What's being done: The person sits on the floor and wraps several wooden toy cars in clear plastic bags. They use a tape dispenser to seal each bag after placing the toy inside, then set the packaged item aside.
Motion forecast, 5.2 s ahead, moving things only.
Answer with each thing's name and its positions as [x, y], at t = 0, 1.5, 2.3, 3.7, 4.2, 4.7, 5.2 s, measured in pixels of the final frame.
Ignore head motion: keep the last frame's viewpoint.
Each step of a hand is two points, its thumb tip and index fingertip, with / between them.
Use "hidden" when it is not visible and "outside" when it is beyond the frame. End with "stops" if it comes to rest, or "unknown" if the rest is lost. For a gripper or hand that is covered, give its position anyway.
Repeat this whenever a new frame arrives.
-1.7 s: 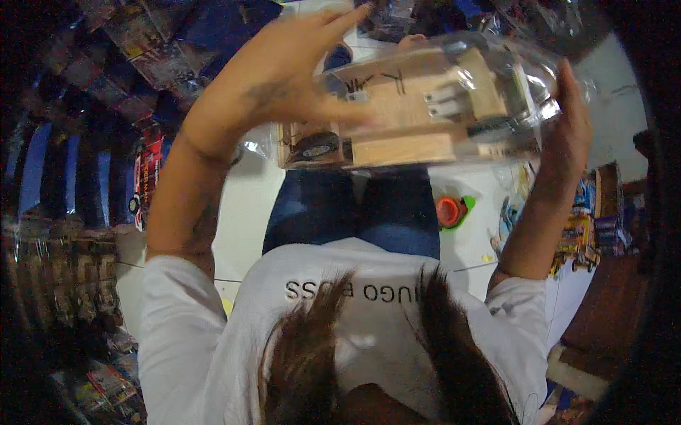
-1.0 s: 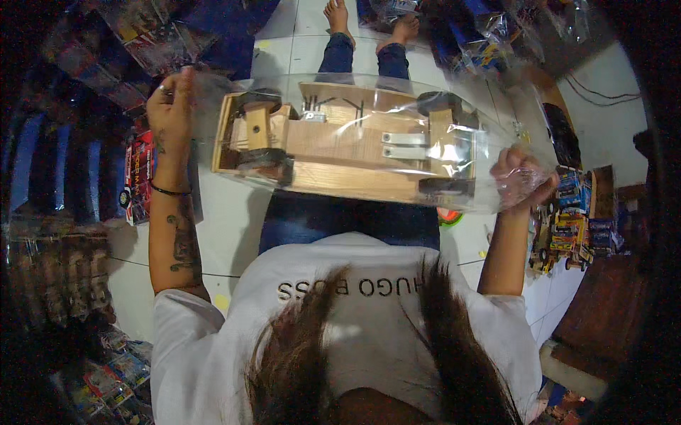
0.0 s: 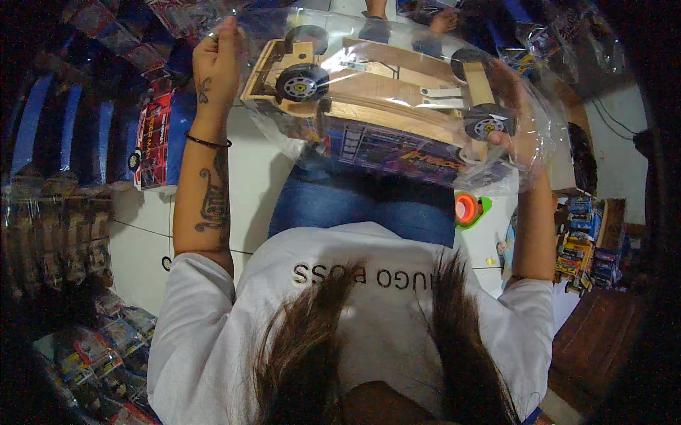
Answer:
wooden toy truck in clear plastic bag: [378, 112] [457, 106] [370, 72] [373, 79] [362, 75] [365, 75] [401, 91]
left hand: [229, 21]/[242, 41] [457, 85]/[443, 47] [245, 35]/[263, 39] [264, 33]/[289, 34] [257, 37]/[279, 37] [247, 43]/[270, 45] [302, 46]/[320, 59]
right hand: [484, 140]/[493, 62] [374, 18]/[399, 16] [426, 31]/[419, 34] [389, 29]/[387, 14] outside [440, 79]/[442, 73] [472, 95]/[475, 75]

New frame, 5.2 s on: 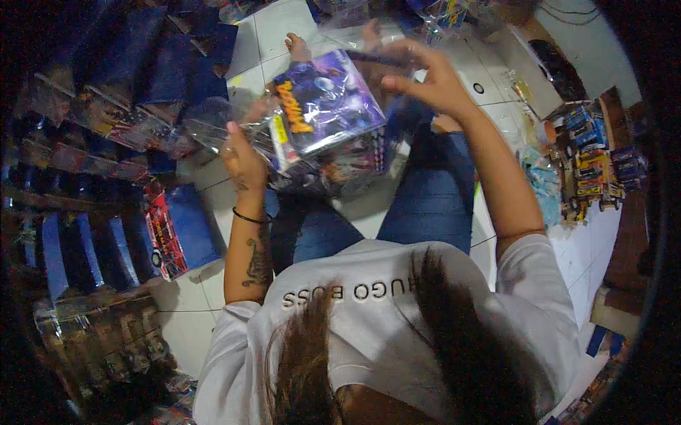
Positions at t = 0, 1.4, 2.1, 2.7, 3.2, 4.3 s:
green and orange tape dispenser: [481, 175] [481, 175] [480, 177] [346, 29] [335, 35] [450, 186]
left hand: [231, 126]/[255, 124] [396, 151]/[341, 88] [379, 153]/[364, 122] [370, 159]/[366, 121] [371, 155]/[363, 125] [359, 198]/[378, 164]
right hand: [395, 85]/[391, 62] [398, 89]/[365, 75] [470, 186]/[483, 191] outside [322, 13]/outside [470, 197]/[469, 171]

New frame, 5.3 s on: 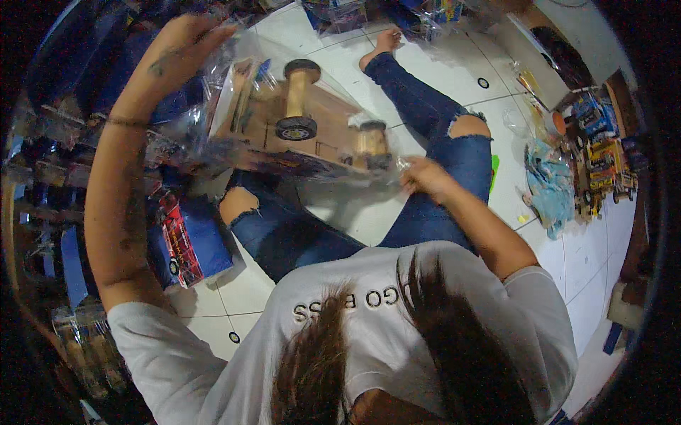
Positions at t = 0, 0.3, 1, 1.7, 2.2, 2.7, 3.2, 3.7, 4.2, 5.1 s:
wooden toy truck in clear plastic bag: [298, 122] [353, 127] [346, 139] [355, 136] [351, 138] [353, 141] [345, 141] [347, 141] [359, 137] [373, 147]
green and orange tape dispenser: [494, 170] [494, 170] [494, 170] [494, 170] [525, 92] [326, 90] [335, 123] [380, 208] [494, 164] [428, 194]
left hand: [227, 36]/[206, 50] [216, 138]/[217, 158] [346, 140]/[333, 126] [349, 129]/[343, 130] [353, 130]/[348, 131] [362, 123]/[355, 129] [359, 128]/[356, 129] [353, 121]/[347, 122] [357, 101]/[349, 95] [321, 152]/[328, 145]
right hand: [401, 168]/[398, 159] [460, 68]/[458, 52] [368, 129]/[370, 122] [480, 147]/[506, 137] [525, 91]/[533, 83] [337, 68]/[350, 55] [382, 103]/[379, 77] [401, 191]/[400, 170] [504, 164]/[512, 161] [381, 92]/[359, 112]

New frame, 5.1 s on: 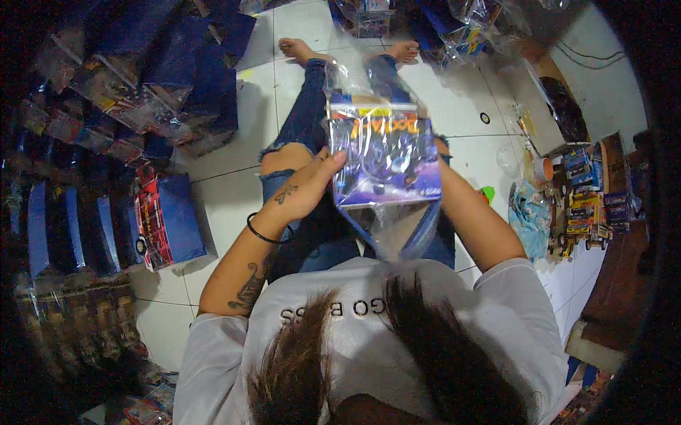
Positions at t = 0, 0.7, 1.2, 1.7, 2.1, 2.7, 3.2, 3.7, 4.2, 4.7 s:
wooden toy truck in clear plastic bag: [383, 159] [382, 171] [376, 165] [377, 168] [386, 168] [375, 172] [375, 164] [375, 150] [379, 159] [371, 158]
green and orange tape dispenser: [486, 194] [486, 194] [486, 194] [486, 194] [486, 194] [486, 194] [471, 205] [504, 66] [317, 118] [496, 162]
left hand: [337, 154]/[338, 148] [372, 257]/[397, 180] [372, 251]/[410, 175] [341, 102]/[332, 56] [394, 55]/[382, 58] [377, 252]/[414, 173] [375, 248]/[396, 157] [380, 238]/[392, 148] [383, 241]/[393, 155] [371, 247]/[382, 168]
right hand: [400, 107]/[371, 121] [368, 62]/[359, 62] [380, 196]/[366, 168] [381, 66]/[386, 37] [379, 101]/[378, 83] [379, 164]/[371, 130] [477, 193]/[499, 201] [501, 97]/[507, 71] [315, 128]/[314, 106] [521, 192]/[493, 159]

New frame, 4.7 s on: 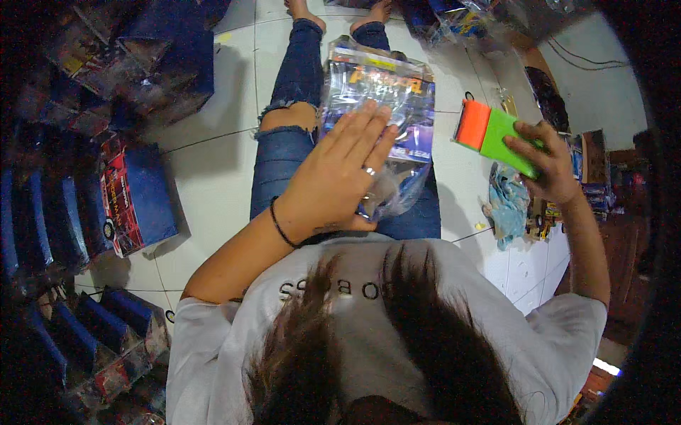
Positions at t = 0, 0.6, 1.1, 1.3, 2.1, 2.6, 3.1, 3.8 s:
wooden toy truck in clear plastic bag: [378, 122] [381, 126] [370, 78] [402, 95] [392, 119] [387, 126] [390, 112] [392, 136]
green and orange tape dispenser: [498, 138] [438, 159] [455, 165] [455, 165] [455, 165] [455, 165] [507, 55] [425, 82]
left hand: [371, 217]/[392, 132] [411, 107]/[420, 82] [383, 44]/[371, 38] [373, 98]/[343, 48] [380, 179]/[390, 70] [384, 192]/[412, 125] [396, 169]/[411, 117] [389, 172]/[402, 129]
right hand: [520, 169]/[500, 135] [445, 150]/[450, 133] [466, 70]/[425, 47] [476, 24]/[418, 21] [386, 180]/[398, 84] [455, 161]/[474, 145] [510, 83]/[522, 56] [467, 99]/[424, 67]

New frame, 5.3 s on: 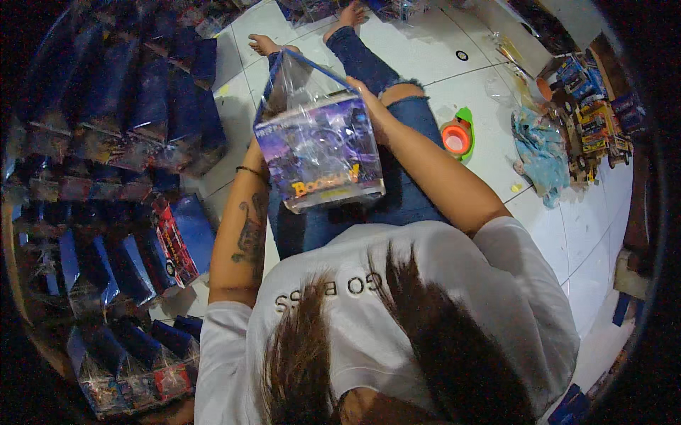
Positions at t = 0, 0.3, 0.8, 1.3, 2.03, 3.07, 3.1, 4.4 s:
wooden toy truck in clear plastic bag: [319, 143] [330, 114] [302, 147] [265, 164] [269, 153] [250, 165] [252, 166] [259, 170]
left hand: [277, 95]/[294, 101] [312, 114]/[268, 89] [383, 203]/[390, 168] [241, 160]/[235, 157] [264, 171]/[254, 169] [225, 136]/[235, 140] [222, 136]/[231, 139] [245, 143]/[240, 137]
right hand: [346, 74]/[327, 93] [341, 43]/[318, 68] [271, 103]/[279, 102] [254, 129]/[241, 111] [267, 135]/[245, 116] [243, 122]/[229, 114] [251, 125]/[238, 118] [261, 135]/[255, 128]

